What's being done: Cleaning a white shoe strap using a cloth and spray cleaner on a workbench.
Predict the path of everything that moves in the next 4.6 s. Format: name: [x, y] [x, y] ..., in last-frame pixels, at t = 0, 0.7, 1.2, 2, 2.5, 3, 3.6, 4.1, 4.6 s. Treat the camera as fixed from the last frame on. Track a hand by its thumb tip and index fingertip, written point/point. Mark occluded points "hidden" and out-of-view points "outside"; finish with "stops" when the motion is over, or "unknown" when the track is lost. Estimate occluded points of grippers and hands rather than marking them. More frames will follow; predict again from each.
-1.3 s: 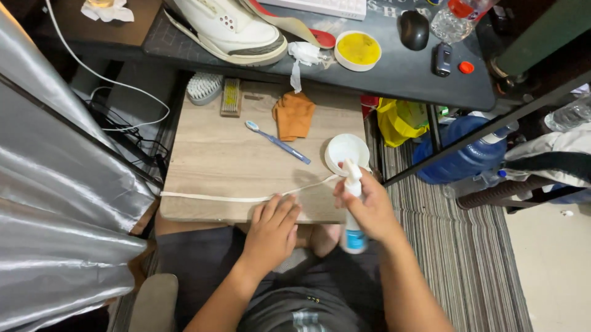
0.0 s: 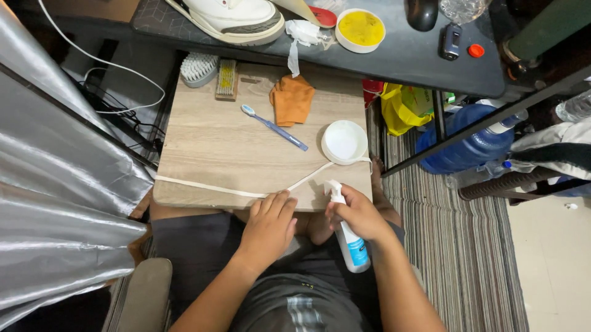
white spray bottle with blue label: [348, 231] [351, 209] [351, 218] [337, 236] [340, 233] [340, 229] [338, 208] [224, 118] [237, 122]
left hand: [295, 221]/[296, 201] [291, 224]/[289, 205] [292, 230]/[289, 211] [293, 231]/[288, 211] [293, 232]/[287, 212] [292, 232]/[288, 212] [293, 234]/[288, 213] [285, 238]/[287, 210] [290, 235]/[285, 218]
right hand: [329, 204]/[324, 196] [326, 191]/[324, 174] [330, 199]/[327, 179] [317, 213]/[310, 205] [321, 209]/[314, 200] [324, 203]/[319, 192] [333, 182]/[342, 161] [208, 123]/[223, 103] [274, 109]/[272, 102]

